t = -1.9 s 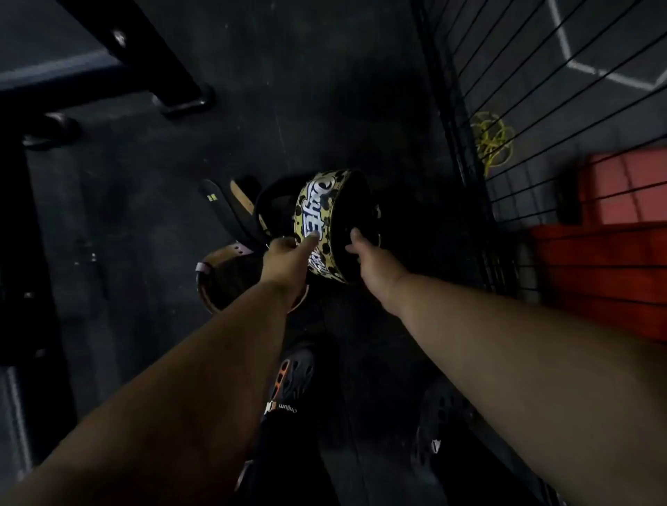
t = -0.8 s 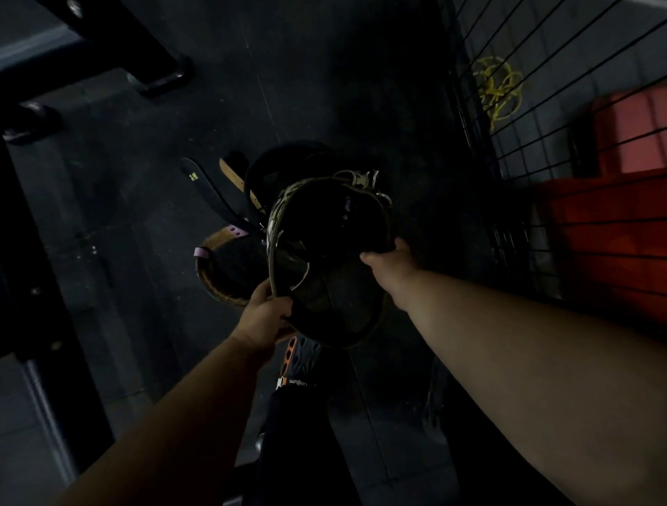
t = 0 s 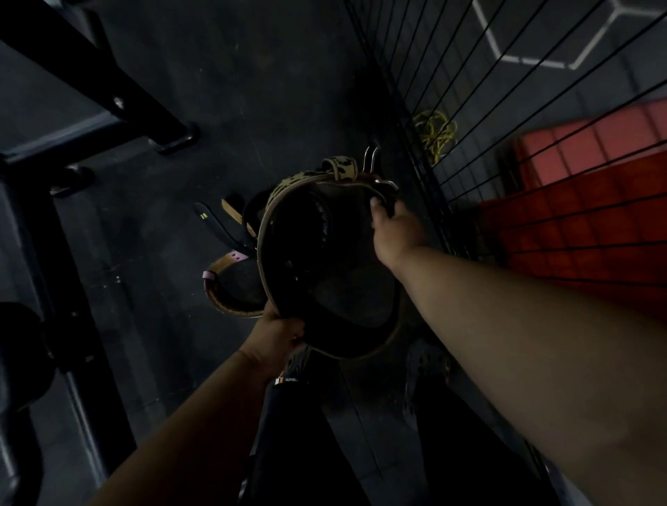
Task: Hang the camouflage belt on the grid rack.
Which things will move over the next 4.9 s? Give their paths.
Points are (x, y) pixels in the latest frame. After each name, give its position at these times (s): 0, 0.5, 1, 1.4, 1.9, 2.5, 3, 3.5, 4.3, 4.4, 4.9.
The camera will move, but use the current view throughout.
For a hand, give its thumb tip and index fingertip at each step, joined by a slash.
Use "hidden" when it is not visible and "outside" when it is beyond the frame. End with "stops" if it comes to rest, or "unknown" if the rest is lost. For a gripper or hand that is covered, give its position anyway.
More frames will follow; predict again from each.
leopard-print weightlifting belt: (328, 334) (336, 326) (364, 363) (394, 440) hidden hidden hidden hidden hidden hidden hidden
left hand: (303, 331)/(304, 299) (286, 277)/(277, 261) (331, 278)/(320, 207) (333, 300)/(322, 205) unknown
right hand: (372, 195)/(374, 202) (382, 202)/(383, 210) (383, 236)/(394, 236) (385, 253)/(381, 203) unknown

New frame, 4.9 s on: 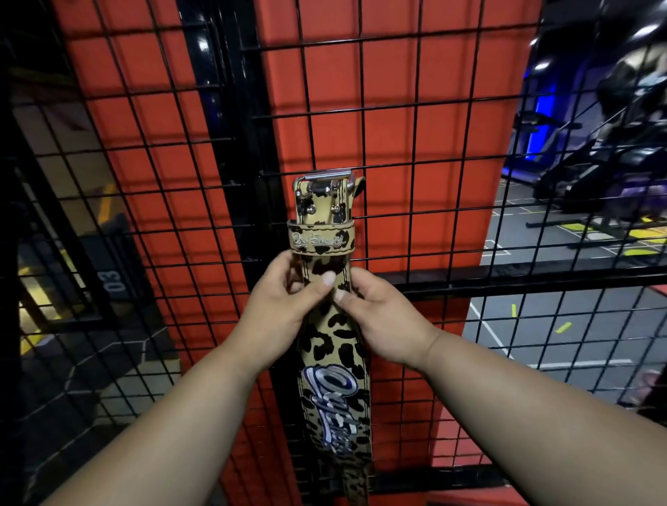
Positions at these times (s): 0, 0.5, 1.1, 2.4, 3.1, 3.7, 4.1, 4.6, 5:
leopard-print weightlifting belt: (333, 402) (344, 408) (342, 346) (338, 279) (335, 267) (338, 267) (338, 289) (342, 291) (349, 295)
left hand: (332, 278)/(322, 256) (326, 302)/(333, 288) (332, 218)/(342, 196) (328, 140)/(335, 135) (325, 134)/(331, 126) (325, 133)/(329, 129) (329, 148)/(335, 141) (333, 154)/(340, 153) (339, 157)/(345, 160)
right hand: (336, 292)/(321, 282) (340, 277)/(322, 264) (340, 180)/(321, 166) (356, 193)/(354, 177) (344, 294)/(370, 303) (343, 289)/(373, 287) (349, 153)/(347, 172) (344, 76)/(338, 111) outside

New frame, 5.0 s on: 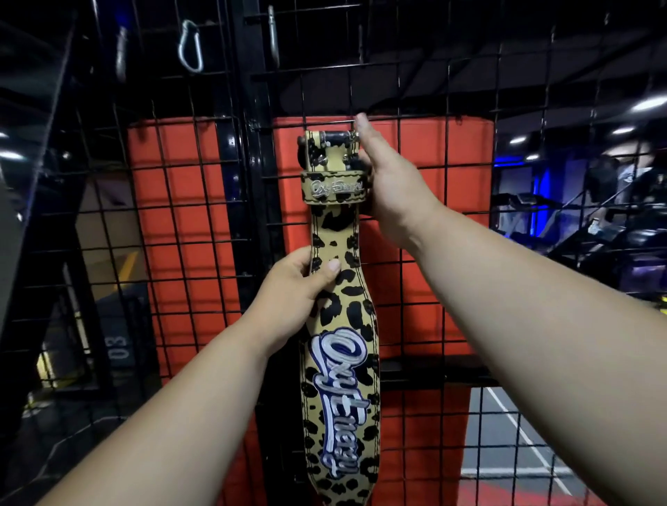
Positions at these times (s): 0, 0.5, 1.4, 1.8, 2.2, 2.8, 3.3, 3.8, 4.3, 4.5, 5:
leopard-print weightlifting belt: (340, 386) (349, 384) (354, 373) (357, 376) (375, 373) (404, 350) (357, 329) (352, 324) (353, 321) (349, 319) (330, 319)
black carabiner: (362, 28) (362, 28) (362, 28) (362, 28) (362, 28) (362, 28) (362, 28) (369, 20) (371, 11) stops
left hand: (335, 260)/(340, 262) (347, 266)/(350, 259) (354, 267)/(359, 266) (354, 267)/(356, 271) (342, 188)/(328, 167) (359, 96)/(368, 115) (342, 54)/(357, 77) (341, 46)/(348, 81) (342, 33)/(343, 74) (331, 40)/(345, 66) (321, 30)/(335, 64)
right hand: (348, 106)/(331, 137) (360, 131)/(349, 148) (365, 127)/(363, 125) (366, 121)/(365, 121) (381, 89)/(379, 92) (380, 55)/(383, 63) outside/(381, 35) (376, 19)/(372, 31) (374, 2)/(372, 33) outside/(382, 25) outside/(367, 28)

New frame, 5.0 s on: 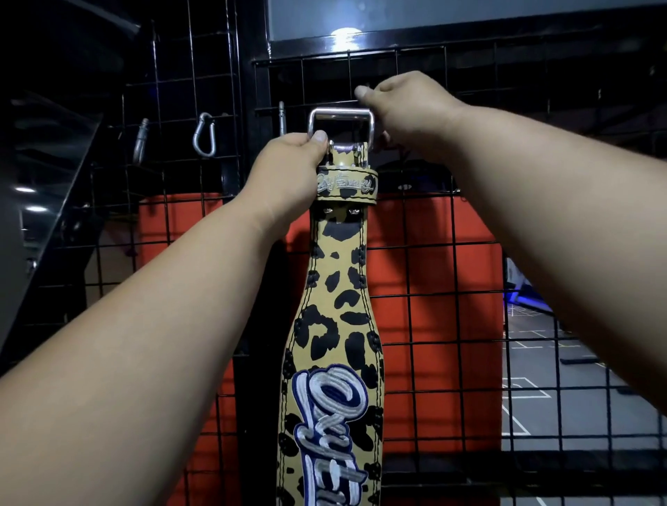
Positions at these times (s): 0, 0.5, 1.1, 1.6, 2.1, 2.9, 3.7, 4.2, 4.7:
leopard-print weightlifting belt: (330, 417) (329, 414) (313, 414) (316, 412) (322, 411) (321, 406) (330, 398) (322, 396) (313, 396)
black carabiner: (369, 104) (370, 106) (363, 116) (370, 114) (379, 101) (385, 95) (384, 82) (372, 68) (352, 95)
left hand: (325, 126)/(338, 152) (319, 130)/(325, 161) (307, 122)/(310, 159) (310, 123)/(306, 162) (321, 129)/(316, 164) (314, 127)/(320, 161) (321, 139)/(337, 159) (306, 136)/(324, 158) (302, 136)/(314, 158)
right hand: (358, 87)/(369, 120) (370, 86)/(366, 109) (354, 93)/(360, 102) (373, 115)/(369, 99) (377, 121)/(375, 84) (371, 107)/(386, 81) (369, 88)/(376, 93) (355, 68)/(359, 79) (333, 100)/(349, 109)

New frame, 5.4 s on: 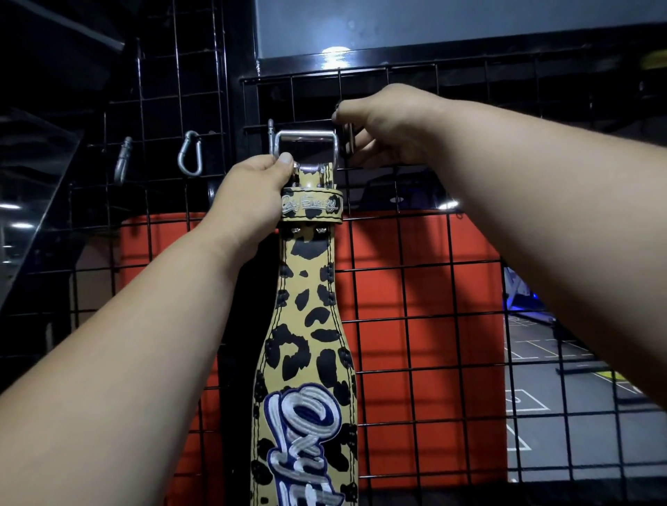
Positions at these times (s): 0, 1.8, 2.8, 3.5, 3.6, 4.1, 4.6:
leopard-print weightlifting belt: (304, 430) (337, 428) (373, 442) (402, 453) (396, 453) (390, 458) (383, 457)
left hand: (293, 147)/(296, 179) (299, 178)/(306, 195) (328, 168)/(333, 187) (339, 145)/(366, 183) (339, 145)/(362, 176) (334, 167)/(357, 176) (334, 169)/(353, 170)
right hand: (335, 118)/(339, 134) (354, 123)/(347, 140) (394, 128)/(386, 141) (405, 160)/(393, 164) (402, 168)/(374, 172) (379, 153)/(371, 166) (382, 159)/(381, 178)

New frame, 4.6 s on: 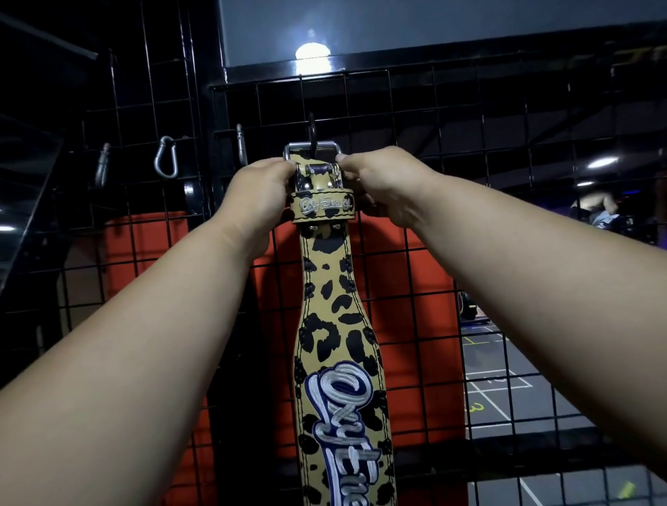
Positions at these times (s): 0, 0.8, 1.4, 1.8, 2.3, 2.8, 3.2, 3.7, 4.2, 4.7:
leopard-print weightlifting belt: (342, 415) (339, 418) (339, 420) (339, 421) (345, 418) (346, 429) (345, 428) (338, 425) stops
left hand: (295, 169)/(310, 171) (291, 159)/(303, 160) (289, 164)/(298, 159) (286, 166)/(290, 152) (294, 181)/(292, 162) (313, 245)/(297, 224) (315, 298)/(315, 290) (324, 382)/(316, 369) (328, 448)/(323, 448) (318, 445)/(313, 464)
right hand: (338, 159)/(337, 177) (340, 158)/(346, 191) (333, 150)/(336, 187) (332, 150)/(329, 174) (332, 161)/(334, 161) (338, 211)/(345, 188) (337, 290)/(351, 247) (338, 352)/(344, 335) (344, 414)/(344, 412) (342, 416)/(345, 434)

